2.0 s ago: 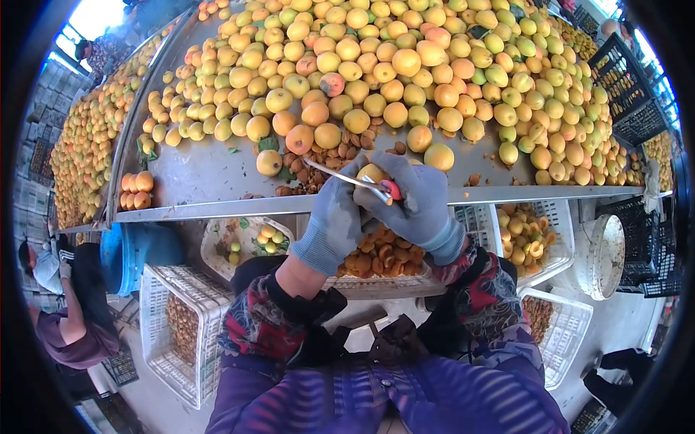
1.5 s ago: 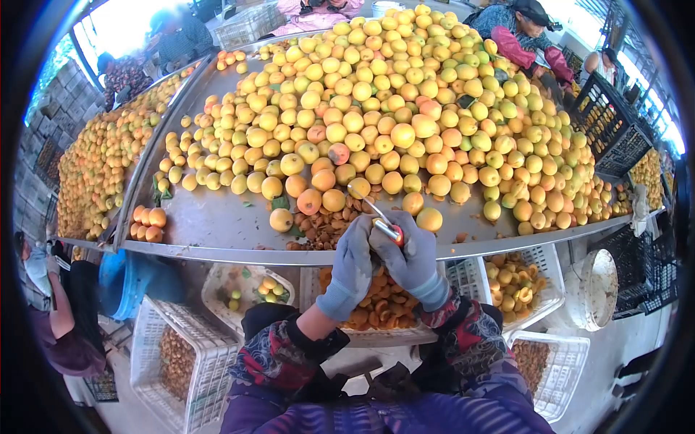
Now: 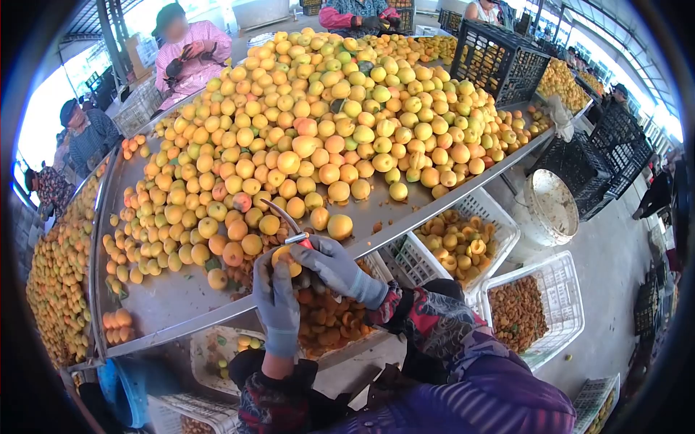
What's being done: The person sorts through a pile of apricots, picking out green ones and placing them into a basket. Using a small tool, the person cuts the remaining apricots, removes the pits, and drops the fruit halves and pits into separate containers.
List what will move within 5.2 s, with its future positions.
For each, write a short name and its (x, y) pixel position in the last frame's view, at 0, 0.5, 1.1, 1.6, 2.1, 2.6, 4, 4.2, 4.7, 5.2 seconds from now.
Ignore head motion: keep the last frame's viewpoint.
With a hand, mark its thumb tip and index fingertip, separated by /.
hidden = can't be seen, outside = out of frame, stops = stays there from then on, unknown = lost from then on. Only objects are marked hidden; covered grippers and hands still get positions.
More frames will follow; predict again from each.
red-handled curved knife: (298, 235) (310, 227) (289, 264) (310, 226) (305, 264) (316, 263) (292, 237) (288, 232) (287, 227) (286, 233)
yellow-orange apricot: (287, 260) (301, 257) (290, 275) (292, 252) (311, 294) hidden hidden hidden hidden hidden
yellow apricot with red blush: hidden hidden hidden hidden (286, 254) (286, 254) (271, 247) (268, 244) (271, 239) (258, 234)
left hand: (283, 263)/(282, 253) (305, 259)/(295, 239) (281, 264)/(293, 252) (284, 269)/(287, 251) (244, 272)/(246, 253) (270, 249)/(265, 235) (271, 253)/(276, 231) (267, 245)/(273, 227) (270, 239)/(277, 226) (250, 237)/(258, 219)
right hand: (297, 249)/(290, 256) (312, 239)/(305, 253) (297, 274)/(300, 257) (299, 249)/(303, 247) (310, 274)/(308, 274) (320, 278)/(318, 276) (298, 242)/(294, 258) (296, 233)/(292, 259) (289, 231)/(287, 246) (293, 233)/(292, 258)

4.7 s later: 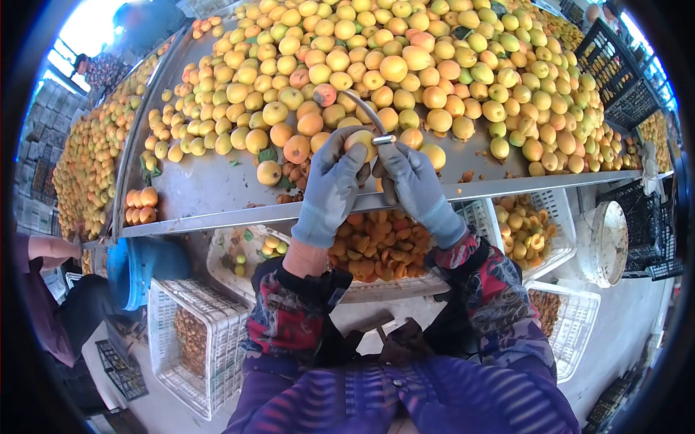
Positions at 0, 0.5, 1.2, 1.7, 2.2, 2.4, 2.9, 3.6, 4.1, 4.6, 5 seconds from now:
red-handled curved knife: (383, 138) (383, 146) (390, 138) (373, 158) (369, 161) (365, 166) (366, 169) (365, 166) (357, 169) (396, 138) (388, 153)
yellow apricot with red blush: (361, 146) (346, 134) (344, 138) (346, 142) (349, 143) (335, 146) (339, 148) (341, 148) (348, 150) (387, 163) (378, 185)
left hand: (358, 146)/(370, 133) (334, 136)/(349, 117) (334, 142)/(351, 123) (330, 143)/(354, 122) (333, 153)/(356, 136) (333, 151)/(339, 123) (336, 155)/(339, 126) (342, 157)/(340, 125) (333, 151)/(342, 126) (374, 164)/(380, 143) (363, 169)/(370, 152)
right hand: (386, 144)/(374, 161) (395, 148)/(377, 177) (400, 144)/(380, 168) (378, 164)/(367, 185) (369, 174)/(363, 177) (367, 180)/(361, 178) (369, 184)/(364, 186) (367, 179)/(366, 181) (366, 186)/(372, 173) (383, 166)/(388, 146) (378, 172)/(371, 169)

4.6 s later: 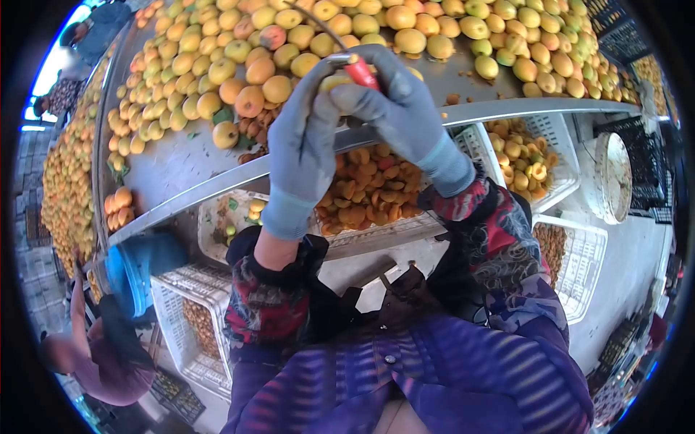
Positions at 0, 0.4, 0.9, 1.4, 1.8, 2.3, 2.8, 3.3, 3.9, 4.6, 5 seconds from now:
red-handled curved knife: (346, 56) (340, 77) (353, 69) (338, 74) (352, 64) (348, 76) (342, 90) (375, 115) (389, 68) (371, 48) (356, 53)
yellow apricot with red blush: (338, 89) (334, 119) (343, 113) (324, 119) (334, 119) (333, 105) (328, 107) (373, 163) hidden hidden hidden
yellow apricot: (372, 99) (372, 99) (372, 99) (372, 99) (372, 99) (372, 99) (372, 99) (372, 99) (377, 103) (360, 85) (313, 90)
left hand: (323, 94)/(330, 68) (312, 103)/(321, 82) (306, 129)/(325, 106) (309, 114)/(315, 100) (307, 110)/(321, 96) (322, 119)/(319, 95) (323, 119)/(330, 100) (280, 112)/(292, 90) (352, 110)/(344, 97) (330, 123)/(327, 99) (321, 112)/(303, 67)
right hand: (334, 93)/(340, 69) (328, 102)/(323, 101) (348, 93)/(337, 112) (333, 103)/(322, 108) (347, 102)/(335, 111) (325, 116)/(348, 100) (328, 121)/(347, 101) (381, 139)/(374, 133) (390, 89)/(395, 86) (367, 94)/(359, 70) (354, 89)/(351, 80)

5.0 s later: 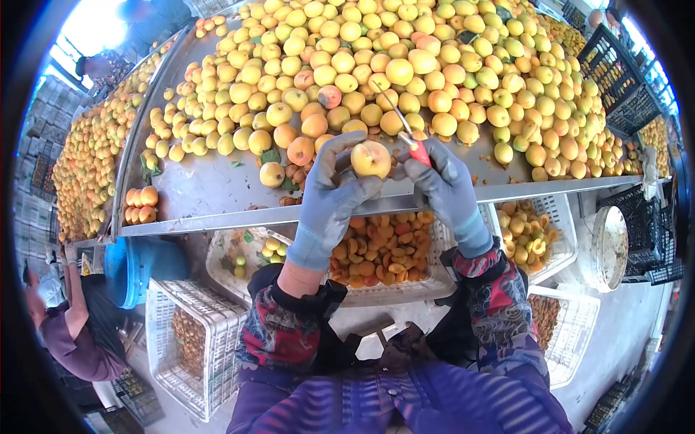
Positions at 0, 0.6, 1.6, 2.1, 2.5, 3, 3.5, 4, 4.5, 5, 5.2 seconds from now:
red-handled curved knife: (410, 139) (386, 175) (371, 180) (367, 180) (366, 182) (365, 187) (367, 185) (392, 144) (390, 176) (417, 148) (412, 147)
yellow apricot: (370, 161) (356, 151) (342, 148) (337, 145) (337, 149) (332, 152) (341, 154) (381, 174) (384, 195) (397, 187) (391, 184)
left hand: (378, 182)/(367, 140) (365, 172)/(353, 127) (326, 148)/(340, 126) (317, 142)/(334, 123) (297, 134)/(336, 131) (305, 139)/(334, 132) (311, 138)/(347, 153) (358, 169)/(371, 147) (370, 189)/(375, 184) (390, 189)/(395, 172) (383, 183)/(385, 171)
right hand: (405, 169)/(402, 159) (396, 188)/(384, 198) (373, 197)/(380, 192) (370, 198)/(380, 186) (368, 201)/(383, 191) (367, 204)/(383, 195) (373, 205)/(383, 204) (382, 181)/(383, 159) (372, 205)/(390, 186) (416, 169)/(398, 177) (405, 176)/(397, 170)

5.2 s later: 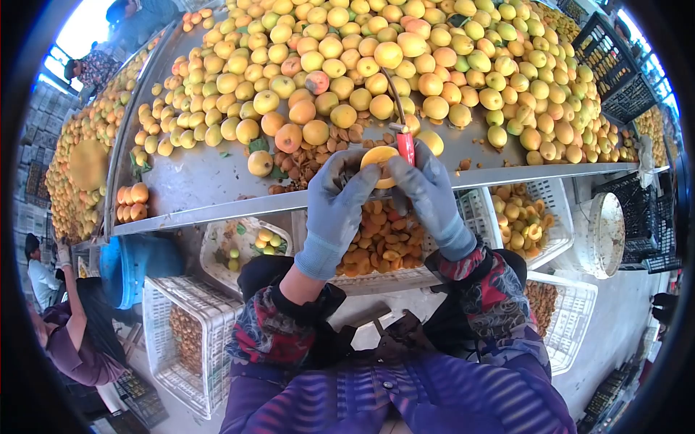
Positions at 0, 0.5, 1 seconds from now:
red-handled curved knife: (402, 128) (391, 143) (404, 130)
yellow apricot: (381, 167) (372, 181) (379, 167)
left hand: (372, 166)/(375, 154) (353, 161)/(372, 161) (387, 173)/(371, 140)
right hand: (395, 158)/(387, 153) (377, 180)/(381, 174) (405, 155)/(389, 154)

